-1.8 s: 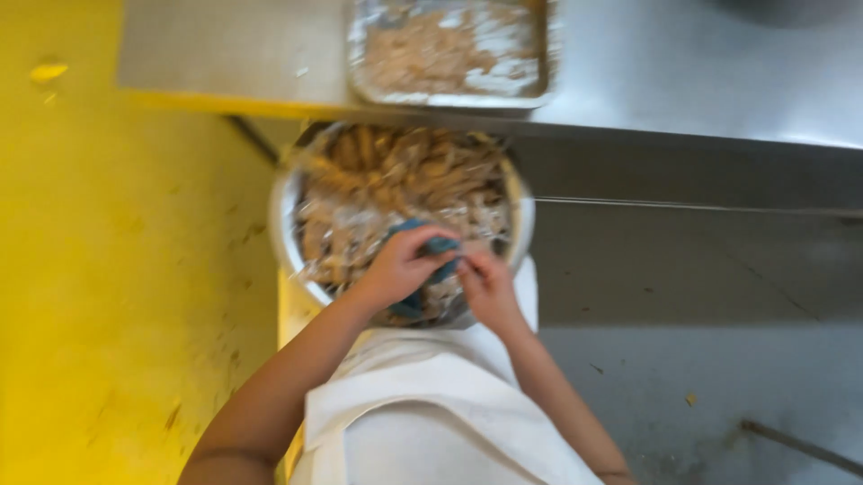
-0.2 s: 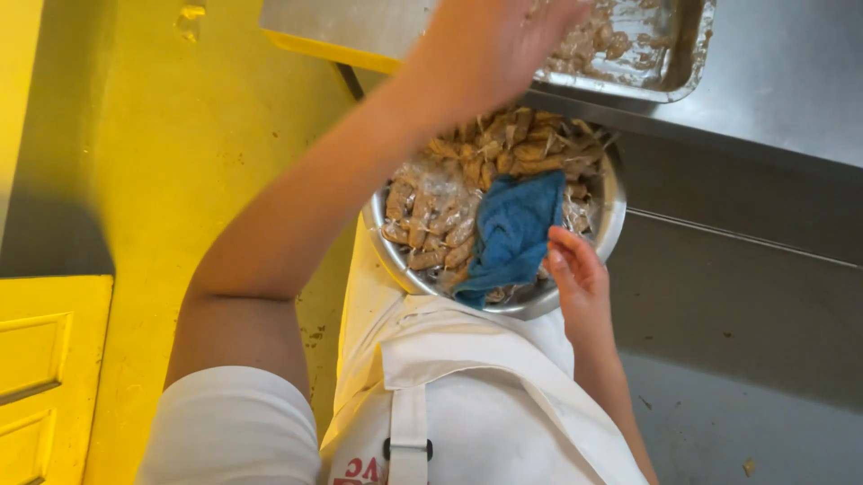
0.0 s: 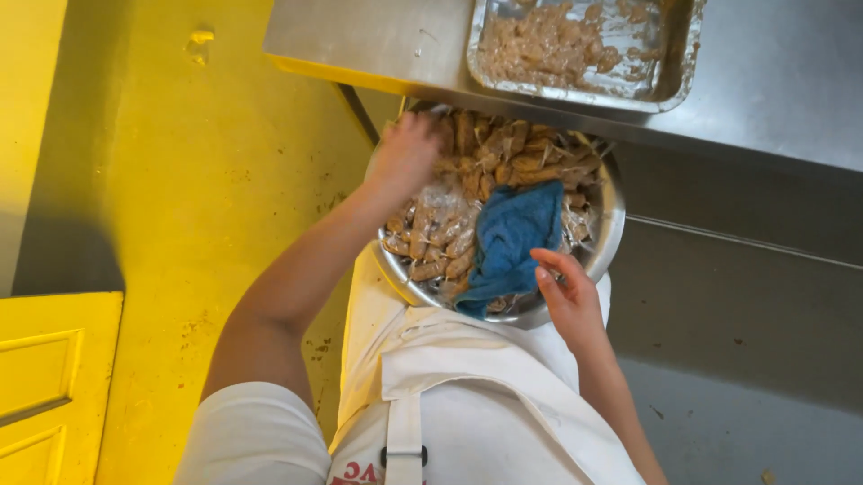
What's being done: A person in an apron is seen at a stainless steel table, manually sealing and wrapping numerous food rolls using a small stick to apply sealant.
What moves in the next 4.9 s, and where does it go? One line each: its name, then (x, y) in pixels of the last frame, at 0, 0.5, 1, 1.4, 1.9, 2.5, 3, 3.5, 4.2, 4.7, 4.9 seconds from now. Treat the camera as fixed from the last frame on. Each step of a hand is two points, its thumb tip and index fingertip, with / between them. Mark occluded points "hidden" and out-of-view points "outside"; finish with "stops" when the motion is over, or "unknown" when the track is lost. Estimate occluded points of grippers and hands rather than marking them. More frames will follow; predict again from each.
plastic-wrapped food roll: hidden (514, 220) (505, 248) (508, 249) (639, 279) (533, 229) (528, 223) (509, 260) (508, 256) stops
left hand: (435, 153)/(437, 148) (506, 180)/(502, 184) (470, 170)/(490, 170) (497, 236)/(505, 230) (552, 72)/(548, 75) (532, 215)/(534, 223) (524, 219)/(524, 212) (503, 262)/(503, 254) (504, 256)/(498, 256) (501, 254)/(497, 251) (514, 250)/(509, 253)
right hand: (539, 270)/(535, 251) (520, 187)/(502, 184) (515, 221)/(499, 227) (502, 234)/(502, 244) (637, 254)/(620, 267) (534, 207)/(534, 209) (527, 223)/(527, 217) (510, 260)/(516, 249) (514, 253)/(531, 231) (506, 255)/(518, 232) (512, 251)/(513, 242)

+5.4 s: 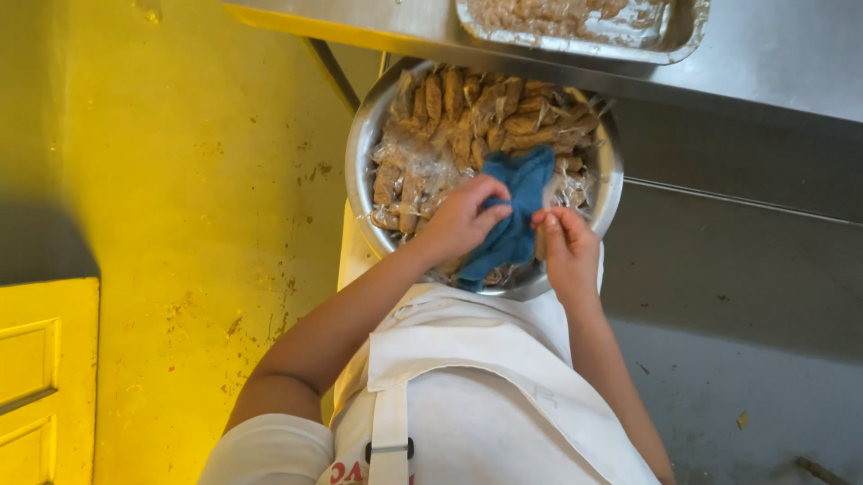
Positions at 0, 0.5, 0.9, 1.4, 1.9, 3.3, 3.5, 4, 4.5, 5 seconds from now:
blue cloth: (514, 209) (512, 202) (496, 175) stops
plastic-wrapped food roll: (542, 238) (535, 240) (531, 205) hidden hidden hidden hidden hidden hidden hidden
plastic-wrapped food roll: hidden hidden hidden hidden (479, 247) (524, 229) (618, 255) (567, 214) (492, 214) (525, 193)
left hand: (514, 217)/(511, 197) (519, 195)/(522, 186) (521, 230)/(530, 190) (443, 214)/(428, 200) (467, 281)/(454, 278) (514, 233)/(511, 222) (551, 135)/(559, 119) (467, 132)/(481, 76) (498, 174)/(499, 184) (408, 41)/(417, 3)
right hand: (552, 211)/(540, 213) (528, 222)/(520, 228) (563, 197)/(557, 187) (485, 231)/(474, 225) (487, 192)/(470, 194) (526, 232)/(520, 234) (620, 228)/(599, 244) (562, 192)/(558, 196) (493, 204)/(491, 205) (562, 192)/(557, 189)

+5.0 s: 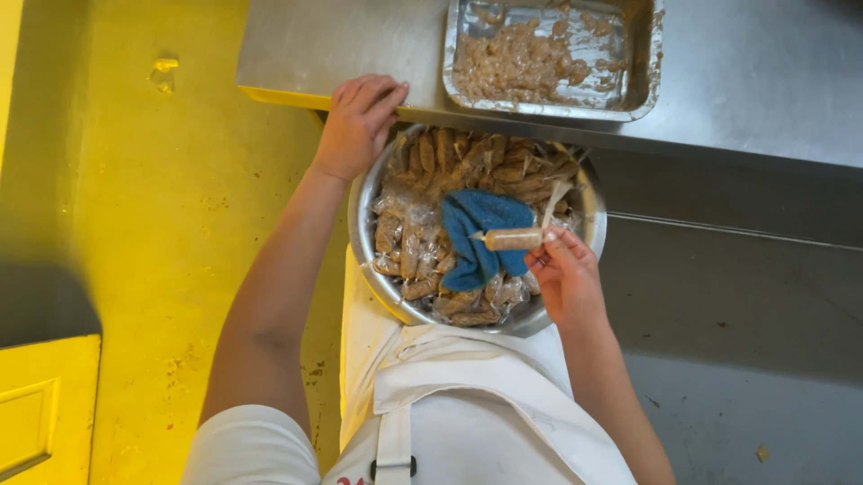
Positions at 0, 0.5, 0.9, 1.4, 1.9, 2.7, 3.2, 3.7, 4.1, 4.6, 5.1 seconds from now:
blue cloth: (483, 229) (483, 229) (483, 229) (483, 229) (483, 229) (483, 229) (483, 229) (487, 233) (499, 240) (494, 199) (494, 199)
plastic-wrapped food roll: (514, 238) (513, 244) (503, 255) (508, 248) (508, 255) (502, 268) (500, 277) (505, 283) (522, 266) (516, 220) hidden
left hand: (401, 114)/(407, 85) (431, 136)/(436, 132) (417, 183)/(420, 173) (516, 234)/(518, 230) unknown
right hand: (547, 236)/(543, 234) (547, 240)/(544, 238) (533, 248)/(532, 246) (531, 244)/(527, 239) (535, 251)/(529, 252) (510, 260)/(513, 258) (501, 281)/(501, 277) (514, 257)/(503, 255) (510, 249)/(501, 251) (543, 221)/(534, 216) (513, 262)/(509, 252)

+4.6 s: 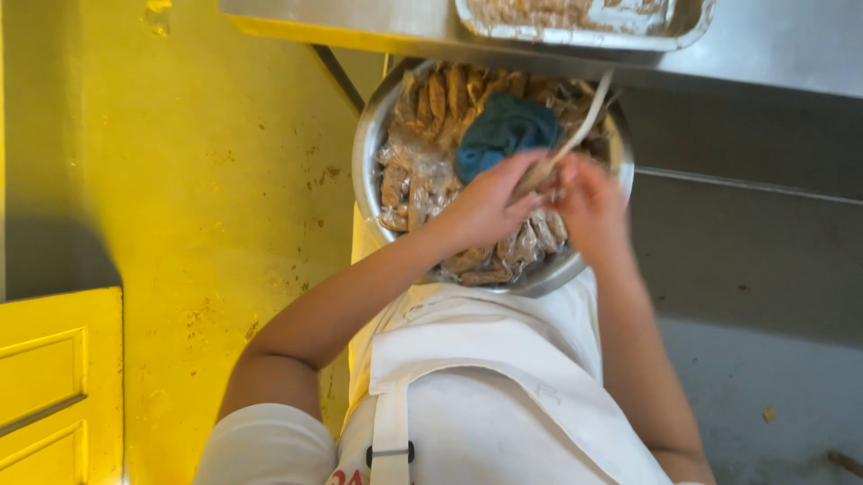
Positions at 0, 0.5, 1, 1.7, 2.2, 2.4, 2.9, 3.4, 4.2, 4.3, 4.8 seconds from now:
plastic-wrapped food roll: hidden hidden (482, 206) (507, 252) (504, 254) (504, 260) (524, 231) (521, 215) (519, 205) stops
left hand: (544, 202)/(543, 158) (502, 217)/(490, 229) (485, 260)/(481, 261) (507, 283)/(508, 280) (494, 156)/(505, 174) (483, 149)/(492, 161) (499, 185)/(490, 148) (525, 192)/(532, 208) (449, 102)/(473, 96) (498, 160)/(522, 153) (480, 71)/(482, 83)
right hand: (566, 177)/(556, 172) (529, 223)/(525, 213) (496, 214)/(499, 212) (515, 228)/(499, 238) (516, 215)/(506, 224) (514, 229)/(504, 236) (522, 215)/(505, 222) (515, 206)/(500, 199) (552, 188)/(540, 185) stops

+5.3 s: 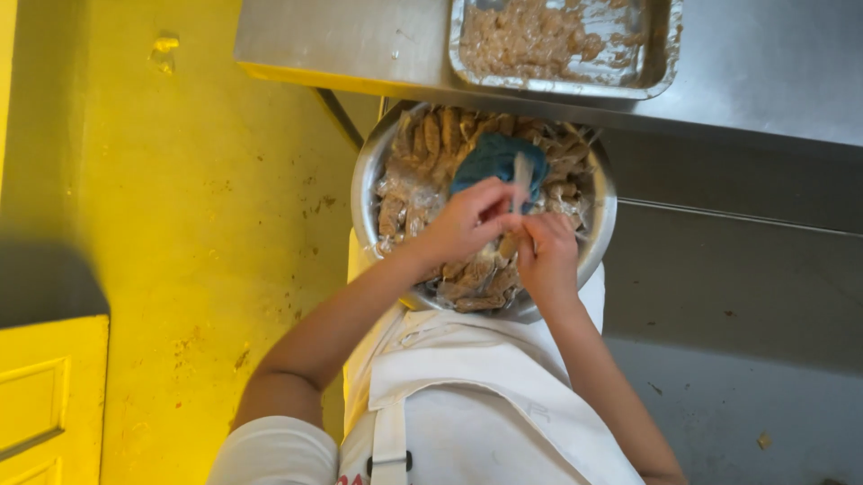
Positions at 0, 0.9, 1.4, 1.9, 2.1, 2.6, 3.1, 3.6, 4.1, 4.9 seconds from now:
blue cloth: (499, 164) (499, 164) (499, 164) (504, 184) (503, 188) (506, 188) (486, 178) stops
plastic-wrapped food roll: (510, 241) (507, 258) (498, 268) (514, 268) (522, 254) (519, 233) hidden hidden hidden hidden
plastic-wrapped food roll: hidden hidden hidden hidden hidden hidden hidden (504, 251) (510, 266) (645, 272)
left hand: (525, 225)/(527, 191) (502, 255)/(499, 253) (498, 265)/(497, 262) (483, 215)/(483, 205) (502, 227)/(499, 209) (501, 175)/(506, 173) (469, 145)/(475, 129) (518, 199)/(521, 203) (468, 152)/(475, 151) (519, 95)/(520, 96)
right hand: (520, 224)/(518, 230) (508, 250)/(508, 242) (505, 266)/(504, 260) (517, 240)/(508, 236) (526, 230)/(521, 228) (516, 214)/(511, 223) (483, 256)/(478, 244) (536, 191)/(522, 174) (511, 236)/(502, 245) (643, 245)/(626, 254)

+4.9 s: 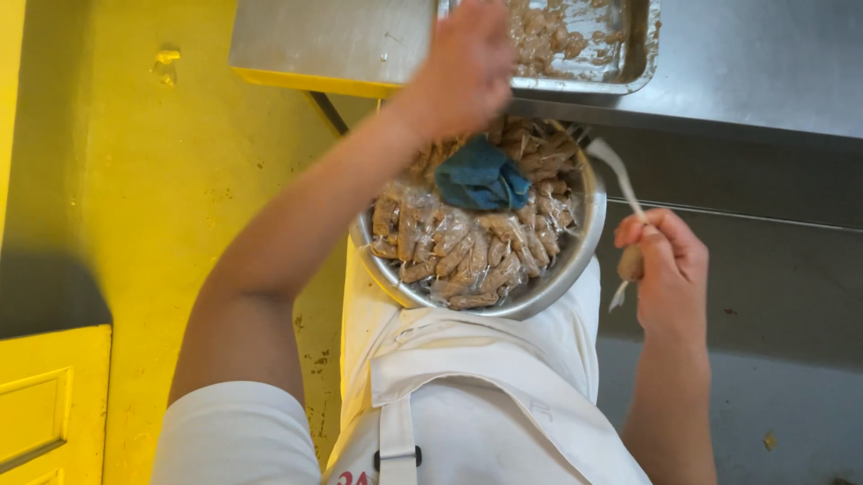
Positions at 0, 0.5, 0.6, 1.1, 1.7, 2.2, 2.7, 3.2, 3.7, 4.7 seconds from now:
blue cloth: (481, 176) (481, 176) (481, 176) (481, 176) (481, 176) (481, 176) (499, 196) (491, 182) (470, 161) (470, 161)
plastic-wrapped food roll: (631, 261) (499, 227) (483, 196) (496, 219) (487, 245) (509, 236) (518, 236) (502, 226) (443, 156) hidden
left hand: (504, 91)/(506, 92) (497, 217)/(490, 211) (500, 219)/(506, 225) (490, 201)/(495, 202) (480, 247)/(479, 240) (502, 235)/(499, 231) (506, 206)/(500, 188) (487, 166)/(487, 158) (445, 199)/(451, 192) (472, 283)/(462, 282)
right hand: (629, 235)/(612, 243) (497, 210)/(503, 210) (494, 202)/(500, 199) (499, 215)/(501, 209) (490, 242)/(494, 233) (504, 241)/(500, 237) (525, 212)/(515, 214) (497, 214)/(491, 211) (478, 247)/(489, 256) (487, 236)/(475, 241)

